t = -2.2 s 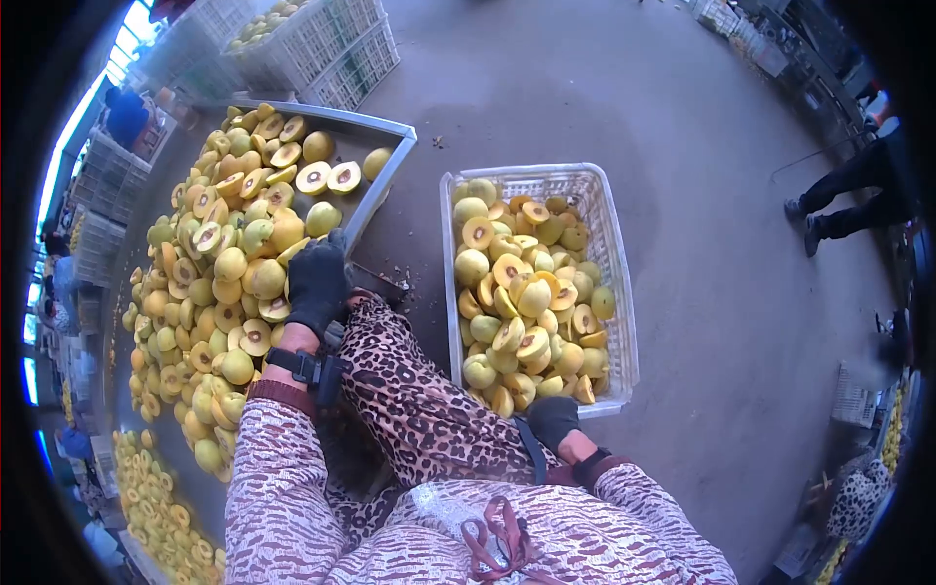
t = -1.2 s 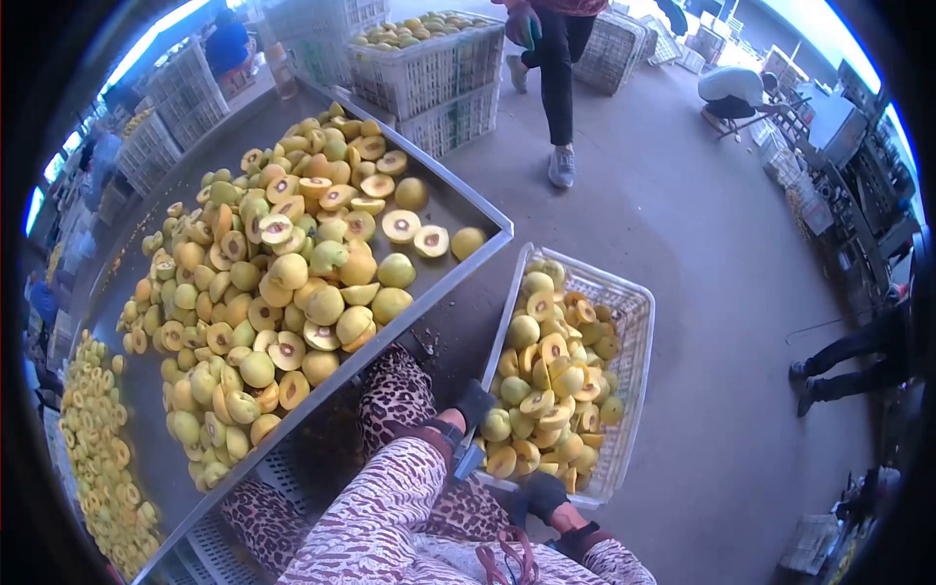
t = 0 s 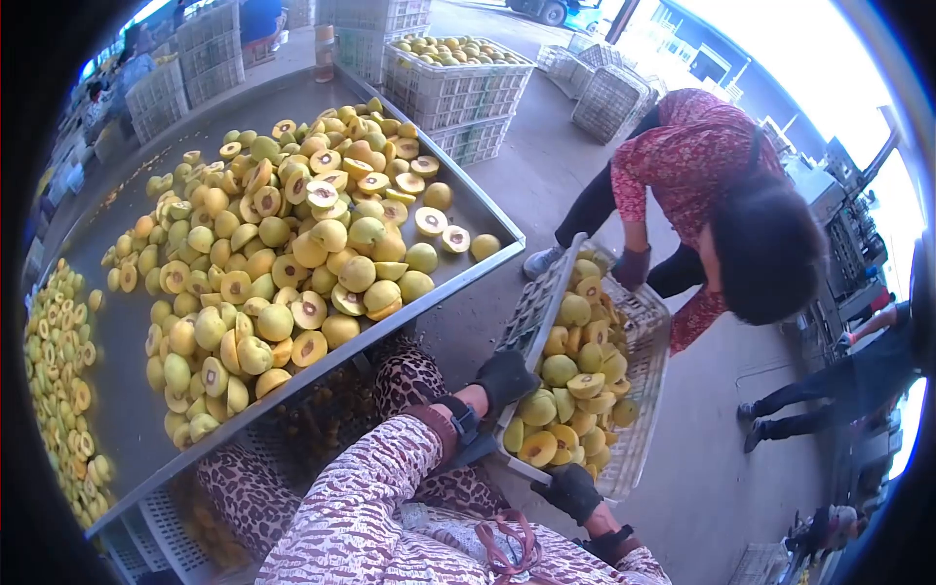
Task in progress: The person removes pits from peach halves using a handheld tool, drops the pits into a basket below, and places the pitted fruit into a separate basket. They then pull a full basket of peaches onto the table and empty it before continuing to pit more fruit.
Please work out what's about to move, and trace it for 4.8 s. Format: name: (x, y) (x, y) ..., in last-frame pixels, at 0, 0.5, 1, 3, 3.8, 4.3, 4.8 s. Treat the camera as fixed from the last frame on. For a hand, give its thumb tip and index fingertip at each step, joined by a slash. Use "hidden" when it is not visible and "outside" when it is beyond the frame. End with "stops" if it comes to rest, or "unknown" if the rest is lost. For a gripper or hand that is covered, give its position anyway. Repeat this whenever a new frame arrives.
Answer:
white plastic crate of peach halves: (582, 373) (697, 244) (306, 172) hidden hidden hidden hidden
left hand: (536, 382)/(517, 375) (611, 270)/(595, 263) (188, 178)/(225, 172) (82, 433)/(84, 414) (142, 453)/(128, 446) (143, 457)/(129, 447) (164, 370)/(144, 347)
right hand: (530, 488)/(542, 480) (666, 455)/(685, 434) (255, 185)/(236, 151) unknown

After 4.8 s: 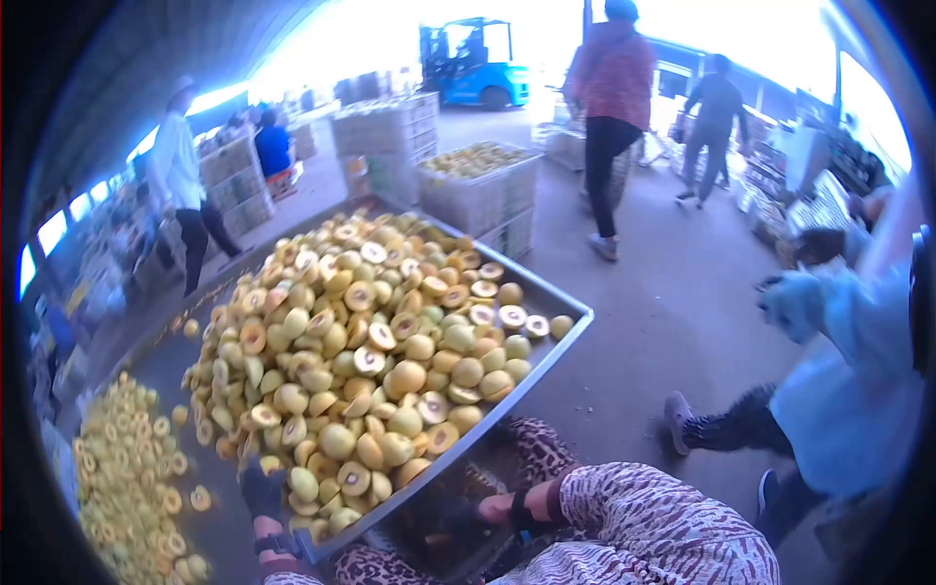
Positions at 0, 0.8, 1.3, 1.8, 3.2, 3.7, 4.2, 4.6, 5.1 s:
pitting tool with wooden handle: hidden (453, 482) (445, 506) (454, 506) (446, 508) (430, 547) (422, 536) (402, 492) (446, 494)
yellow peach half: hidden (421, 534) (455, 505) (419, 505) (432, 495) (410, 534) hidden hidden hidden
yellow peach half: hidden hidden hidden hidden hidden hidden (299, 479) (388, 495) (404, 495)
left hand: (281, 475)/(256, 456) (394, 532)/(408, 514) (438, 506)/(450, 497) (385, 510)/(404, 485) (388, 485)/(422, 482) (364, 518)/(402, 519) (304, 481)/(279, 478) (392, 503)/(366, 479) (376, 506)/(400, 481)
right hand: (450, 524)/(450, 529) (461, 497)/(456, 480) (484, 541)/(464, 524) (471, 520)/(473, 509) (446, 521)/(437, 523) (450, 561)/(444, 563) (432, 550)/(442, 549) (401, 498)/(396, 511) (443, 510)/(441, 505)

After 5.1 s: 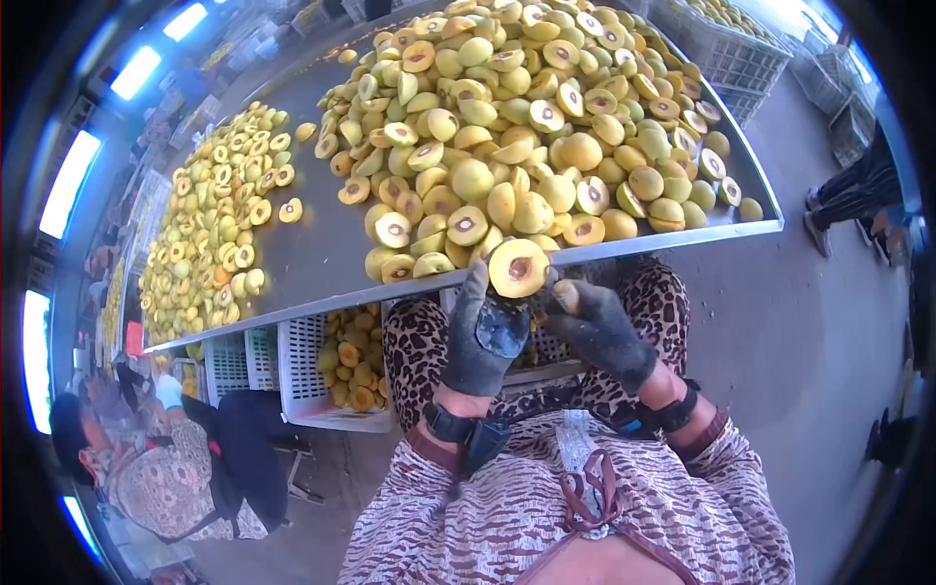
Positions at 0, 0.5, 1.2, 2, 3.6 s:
pitting tool with wooden handle: (562, 292) (546, 289) (533, 289) hidden (521, 283)
yellow peach half: (518, 268) (529, 270) (522, 277) (489, 378) (345, 182)
left hand: (479, 265)/(522, 251) (540, 280)/(524, 238) (479, 258)/(514, 249) (432, 329)/(476, 338) (307, 187)/(344, 157)
right hand: (548, 308)/(549, 301) (534, 309)/(534, 301) (512, 304)/(514, 289) (479, 396)/(464, 381) (517, 288)/(516, 300)

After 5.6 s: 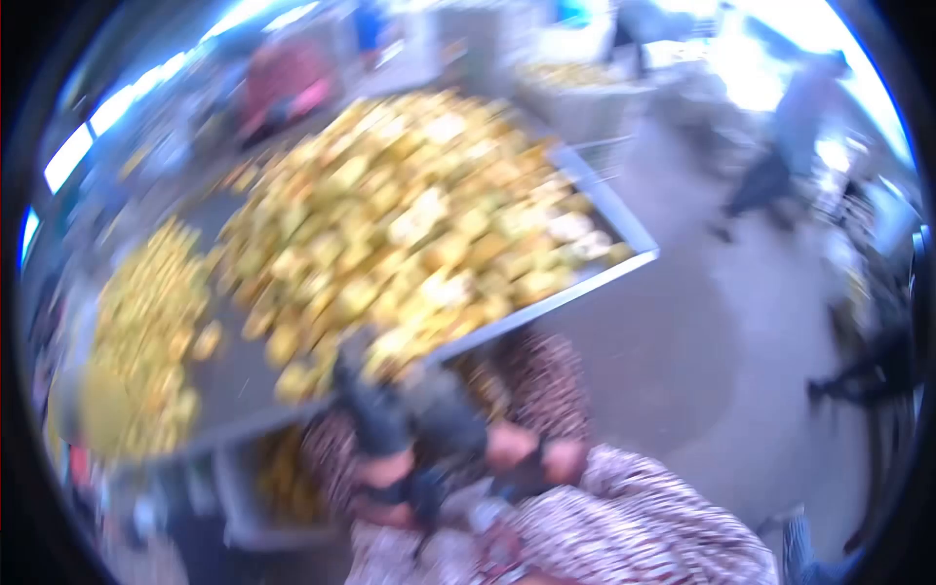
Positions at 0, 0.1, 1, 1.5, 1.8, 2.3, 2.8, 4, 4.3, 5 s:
pitting tool with wooden handle: hidden hidden hidden hidden (402, 466) (426, 430) (401, 404) (416, 393) (417, 389) (406, 401)
yellow peach half: hidden (389, 354) (393, 385) (428, 403) (317, 431) hidden hidden hidden hidden hidden
yellow peach half: hidden hidden hidden hidden (331, 386) (309, 379) (316, 363) (390, 379) (388, 397) (381, 394)
left hand: (380, 362)/(373, 337) (377, 358)/(373, 329) (344, 368)/(372, 372) (422, 412)/(413, 390) (249, 417)/(293, 416) (299, 388)/(297, 362) (299, 371)/(307, 344) (357, 388)/(384, 355) (347, 388)/(380, 366) (326, 389)/(374, 368)
right hand: (397, 413)/(393, 396) (402, 393)/(395, 379) (399, 429)/(391, 435) (405, 438)/(400, 454) (409, 490)/(389, 475) (427, 447)/(441, 439) (400, 425)/(405, 424) (411, 412)/(411, 415) (412, 413)/(419, 400) (404, 425)/(413, 417)

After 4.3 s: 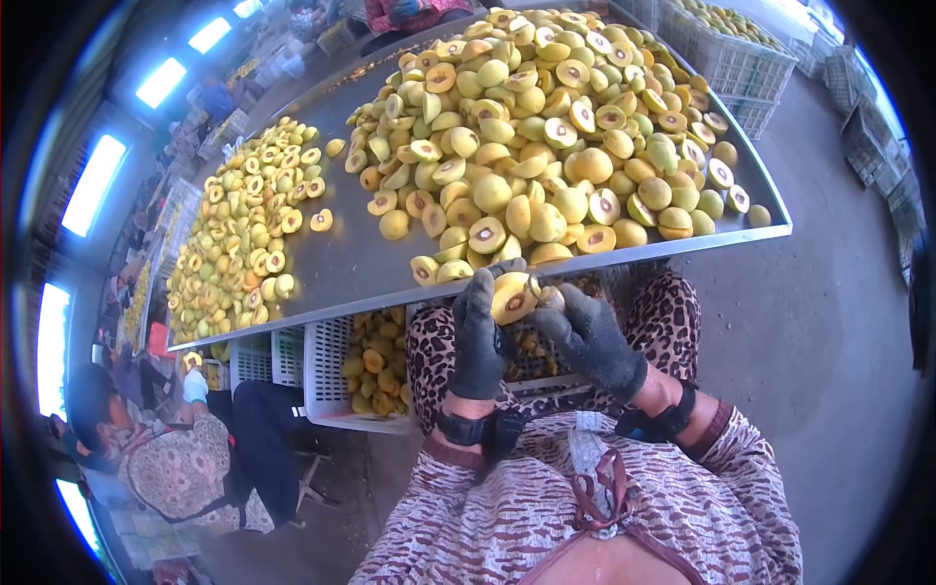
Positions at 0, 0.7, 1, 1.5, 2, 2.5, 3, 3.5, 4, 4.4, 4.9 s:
pitting tool with wooden handle: (547, 294) (534, 304) (528, 303) (526, 292) (511, 301) (523, 326) (531, 344) (591, 242) (596, 244) stops
yellow peach half: (512, 297) (507, 292) (508, 286) (514, 270) (504, 274) (496, 345) hidden hidden hidden hidden hidden
left hand: (473, 278)/(512, 262) (451, 273)/(507, 262) (447, 271)/(503, 259) (456, 252)/(511, 245) (449, 230)/(500, 252) (439, 299)/(491, 322) (353, 259)/(340, 256) (414, 232)/(382, 214) (413, 235)/(387, 215) stops
right hand: (536, 318)/(545, 306) (525, 329)/(536, 322) (515, 324)/(521, 320) (518, 309)/(512, 296) (506, 315)/(490, 313) (498, 374)/(466, 345) (532, 351)/(542, 352) (588, 253)/(603, 241) (606, 248)/(608, 230) (598, 234)/(606, 226) (605, 241)/(611, 228)

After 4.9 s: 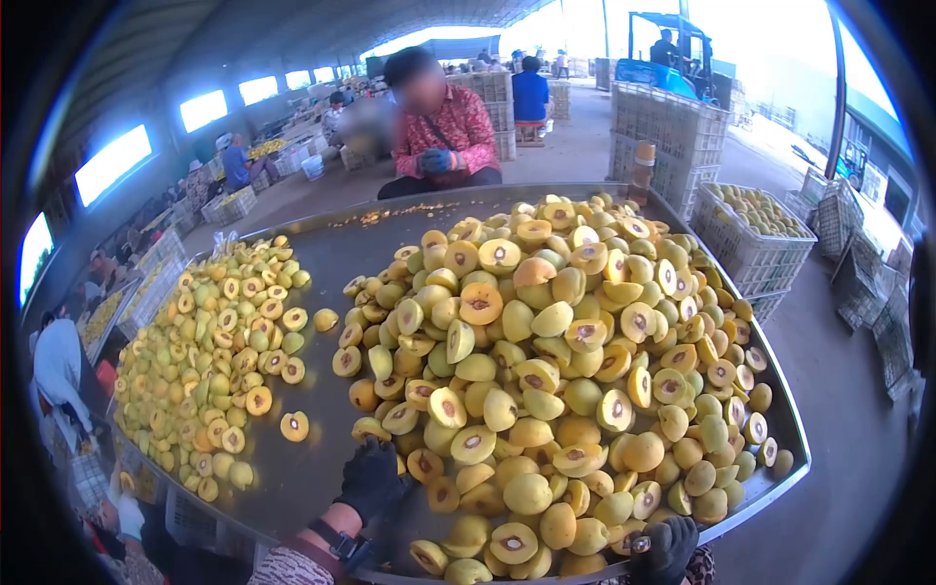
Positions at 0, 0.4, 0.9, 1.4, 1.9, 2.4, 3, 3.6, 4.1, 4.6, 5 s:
pitting tool with wooden handle: (639, 544) (638, 550) (637, 550) (633, 541) (624, 544) (622, 544) (742, 550) hidden outside outside outside
yellow peach half: (369, 431) (369, 431) (369, 431) (374, 419) (396, 464) (452, 546) (384, 544) (446, 538) (531, 554) stops
left hand: (411, 478)/(386, 446) (410, 476)/(384, 448) (410, 476)/(385, 444) (411, 476)/(388, 446) (413, 515)/(398, 489) outside outside outside outside outside outside
right hand: (643, 540)/(653, 527) (636, 546)/(650, 533) (638, 542)/(647, 536) (633, 543)/(647, 536) (632, 545)/(646, 536) (633, 545)/(645, 535) (735, 557)/(729, 559) unknown

